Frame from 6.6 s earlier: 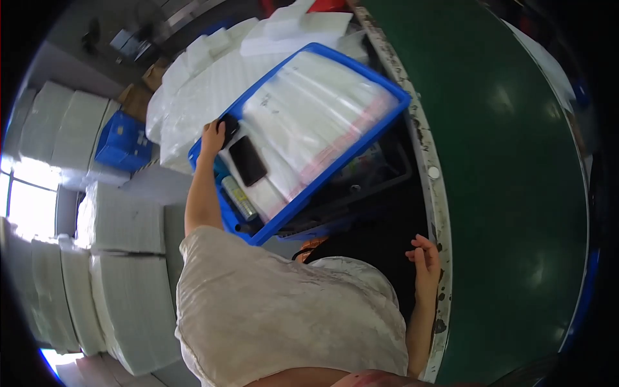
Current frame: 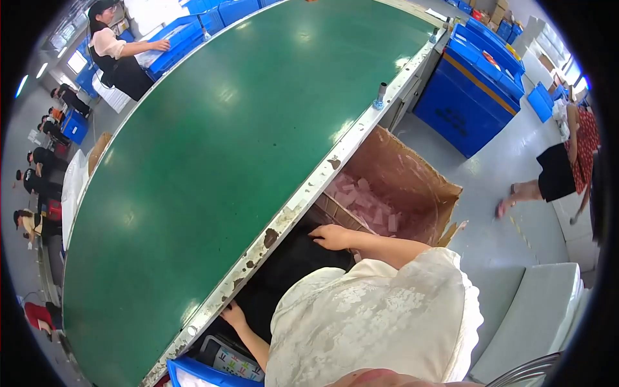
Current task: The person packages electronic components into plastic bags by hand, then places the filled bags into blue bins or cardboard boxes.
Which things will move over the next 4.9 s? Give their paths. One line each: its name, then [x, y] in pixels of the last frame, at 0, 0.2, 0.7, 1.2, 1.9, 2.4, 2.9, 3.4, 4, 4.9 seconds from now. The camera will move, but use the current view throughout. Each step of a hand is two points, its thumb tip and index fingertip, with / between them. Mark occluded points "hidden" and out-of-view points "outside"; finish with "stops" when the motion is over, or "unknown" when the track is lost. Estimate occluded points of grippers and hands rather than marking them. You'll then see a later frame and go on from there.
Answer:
left hand: [226, 297]/[216, 297] [225, 301]/[213, 298] [218, 299]/[208, 296] [221, 302]/[213, 302] [258, 335]/[258, 339] [184, 331]/[169, 331] [189, 322]/[173, 316] stops
right hand: [315, 241]/[310, 234] [313, 244]/[308, 240] [321, 241]/[316, 236] [322, 238]/[318, 234] [261, 267]/[269, 265] [217, 330]/[216, 332] stops

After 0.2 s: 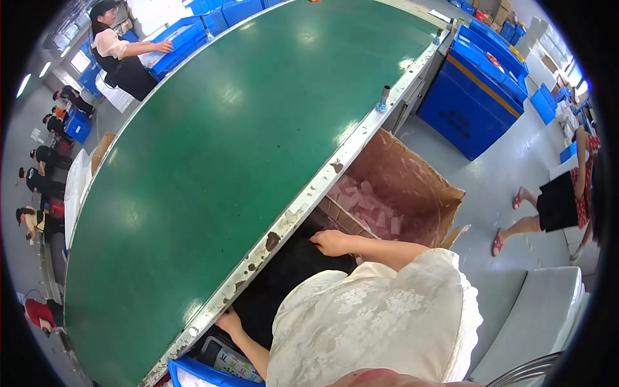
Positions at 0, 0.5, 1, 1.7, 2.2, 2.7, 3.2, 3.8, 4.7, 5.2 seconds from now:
left hand: [227, 303]/[214, 300] [220, 300]/[210, 297] [223, 304]/[215, 303] [259, 337]/[259, 341] [185, 332]/[170, 332] [190, 323]/[175, 317] stops
right hand: [315, 248]/[310, 243] [323, 245]/[318, 240] [324, 242]/[320, 238] [263, 271]/[270, 269] [219, 332]/[217, 334] stops

